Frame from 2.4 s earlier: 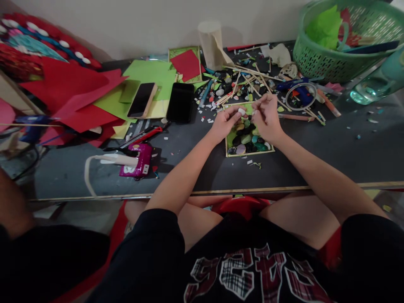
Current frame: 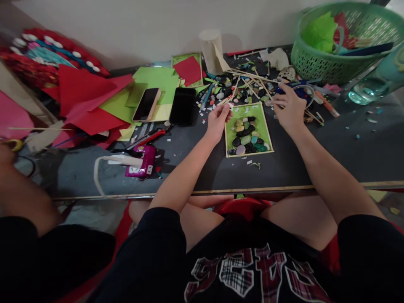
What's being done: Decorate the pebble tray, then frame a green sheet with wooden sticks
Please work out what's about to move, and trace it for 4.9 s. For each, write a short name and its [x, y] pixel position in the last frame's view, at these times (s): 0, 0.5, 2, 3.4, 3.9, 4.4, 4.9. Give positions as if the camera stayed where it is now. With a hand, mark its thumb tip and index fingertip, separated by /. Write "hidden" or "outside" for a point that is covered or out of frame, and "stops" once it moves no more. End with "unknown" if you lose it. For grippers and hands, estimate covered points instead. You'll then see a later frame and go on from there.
small white pebble: [230, 106] [232, 107] [235, 109] [244, 116] stops
left hand: [227, 103]/[234, 107] [231, 106]/[235, 107] [238, 112]/[238, 108] [248, 120]/[246, 114] stops
right hand: [271, 105]/[273, 86] [276, 111]/[272, 95] [272, 105]/[271, 100] [250, 117]/[245, 121] [249, 116]/[244, 117] [244, 117]/[246, 117] [252, 107]/[252, 111]

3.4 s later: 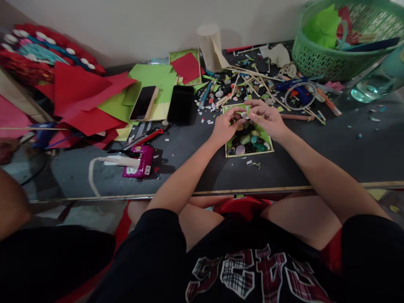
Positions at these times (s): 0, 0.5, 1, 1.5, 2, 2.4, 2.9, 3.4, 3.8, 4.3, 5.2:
small white pebble: [244, 114] [245, 115] [245, 116] [245, 116] [246, 114] [247, 113] [247, 115] [245, 115] [245, 117] [252, 110] [256, 105]
left hand: [247, 119]/[246, 113] [248, 120]/[246, 113] [249, 121]/[247, 115] [247, 119]/[248, 113] [246, 118]/[246, 110] [245, 117]/[246, 114] [244, 115]/[243, 116] [243, 118]/[241, 122] [243, 116]/[239, 122] [212, 103]/[224, 114] [223, 100]/[223, 109]
right hand: [250, 116]/[245, 120] [249, 115]/[244, 116] [244, 116]/[245, 116] [252, 105]/[252, 109] [245, 115]/[243, 120] [246, 115]/[240, 116] [245, 115]/[241, 118] [244, 118]/[241, 122] [244, 118]/[241, 122] [251, 109]/[246, 113] [254, 107]/[249, 105]

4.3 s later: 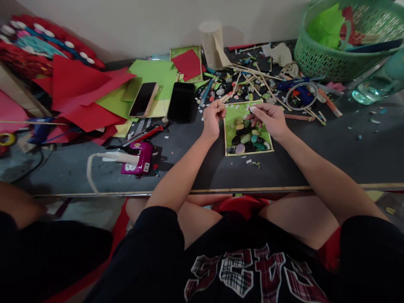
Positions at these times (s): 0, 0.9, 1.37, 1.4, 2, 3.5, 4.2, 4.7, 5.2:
small white pebble: [252, 109] [257, 104] [251, 110] [250, 112] [248, 114] stops
left hand: [213, 101]/[225, 113] [224, 98]/[224, 108] [242, 114]/[245, 105] [245, 115]/[247, 108] [245, 118]/[246, 115] [244, 118]/[248, 115] [248, 118]/[249, 111] [246, 115]/[247, 115] [247, 115]/[246, 117]
right hand: [252, 108]/[247, 112] [255, 106]/[250, 104] [252, 113]/[246, 115] [250, 114]/[244, 116] [246, 117]/[241, 117] [249, 118]/[245, 116] [245, 122]/[248, 117] [245, 124]/[246, 115] [244, 124]/[245, 119]

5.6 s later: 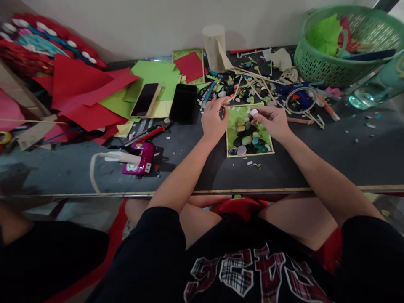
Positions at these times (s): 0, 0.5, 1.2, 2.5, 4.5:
left hand: [229, 106]/[230, 103] [226, 109]/[229, 109] [221, 113]/[230, 113] [229, 114]/[227, 109] [231, 107]/[226, 103]
right hand: [253, 116]/[249, 113] [243, 121]/[241, 116] [245, 119]/[242, 117] [256, 115]/[258, 108] [256, 117]/[252, 115]

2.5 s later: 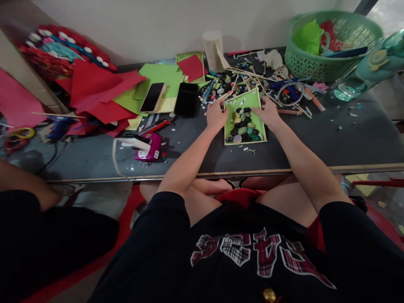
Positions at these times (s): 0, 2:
right hand: [251, 109]/[253, 102] [251, 111]/[248, 109]

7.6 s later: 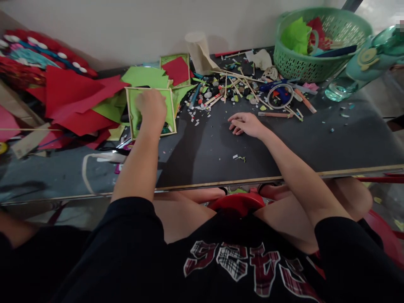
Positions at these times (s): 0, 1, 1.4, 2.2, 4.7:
light green paper sheet: [146, 78] [140, 74] [148, 78] [125, 14] [233, 125]
left hand: [163, 100]/[158, 99] [189, 73]/[181, 82] [175, 82]/[162, 80] [175, 20]/[172, 17] [223, 128]/[226, 122]
right hand: [231, 121]/[227, 123] [232, 120]/[228, 121] [232, 121]/[229, 121] [232, 120]/[229, 121] [236, 117]/[248, 122]

